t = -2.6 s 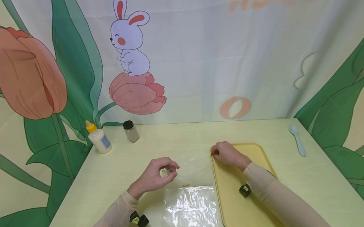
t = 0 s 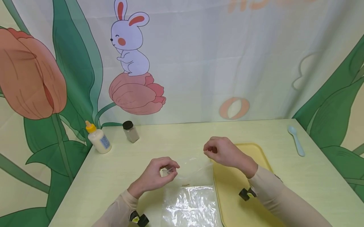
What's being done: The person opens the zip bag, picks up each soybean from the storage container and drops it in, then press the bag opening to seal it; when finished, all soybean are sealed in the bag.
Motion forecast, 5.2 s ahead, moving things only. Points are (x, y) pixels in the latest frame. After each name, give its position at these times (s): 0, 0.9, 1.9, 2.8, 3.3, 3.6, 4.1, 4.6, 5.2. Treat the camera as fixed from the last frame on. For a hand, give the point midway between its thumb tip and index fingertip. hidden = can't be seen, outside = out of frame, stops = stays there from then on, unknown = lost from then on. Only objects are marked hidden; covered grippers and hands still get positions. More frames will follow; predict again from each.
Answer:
soybean: (204, 152) (197, 157) hidden hidden hidden hidden hidden hidden hidden
right hand: (203, 150) (196, 156) (196, 157) (201, 148) (204, 146) (205, 145) (207, 146) (209, 148) (210, 149)

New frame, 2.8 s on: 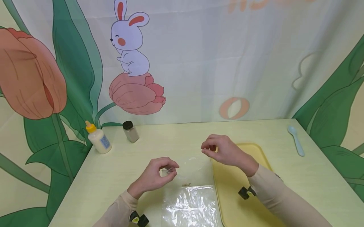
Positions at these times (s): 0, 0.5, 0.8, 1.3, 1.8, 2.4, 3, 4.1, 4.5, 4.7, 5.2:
right hand: (201, 148) (203, 146) (205, 145) (207, 146) (209, 148) (210, 149) (211, 151) (210, 153) (209, 153) stops

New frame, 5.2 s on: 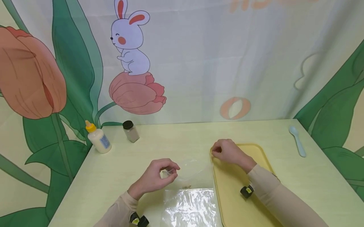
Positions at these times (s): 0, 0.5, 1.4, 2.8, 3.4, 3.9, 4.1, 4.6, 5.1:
right hand: (210, 150) (209, 149) (207, 149) (196, 158) (202, 151) (205, 148) (206, 148) (209, 149) (210, 151)

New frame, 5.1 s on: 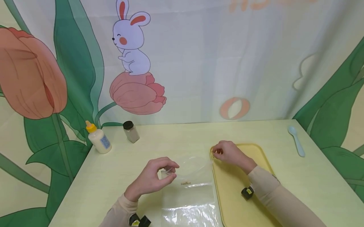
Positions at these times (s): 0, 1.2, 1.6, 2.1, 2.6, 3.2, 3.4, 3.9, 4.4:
soybean: hidden hidden hidden (213, 152) (210, 150) (205, 151) (203, 153) (197, 163) hidden
right hand: (211, 151) (212, 154) (211, 154) (211, 150) (210, 149) (205, 149) (202, 152) (197, 160) (197, 158)

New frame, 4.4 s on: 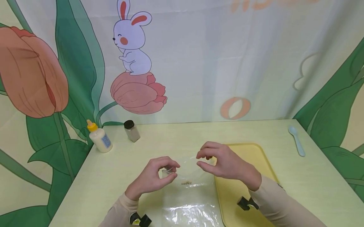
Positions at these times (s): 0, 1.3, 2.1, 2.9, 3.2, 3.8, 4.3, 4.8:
right hand: (197, 158) (208, 145) (212, 147) (213, 148) (214, 148) (214, 149) (215, 147) (213, 144)

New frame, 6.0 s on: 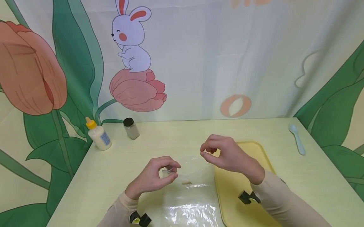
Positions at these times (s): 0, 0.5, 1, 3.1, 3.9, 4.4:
soybean: (201, 152) (197, 158) (195, 161) hidden hidden hidden
right hand: (201, 151) (197, 156) (196, 159) (205, 142) (209, 143) (210, 144)

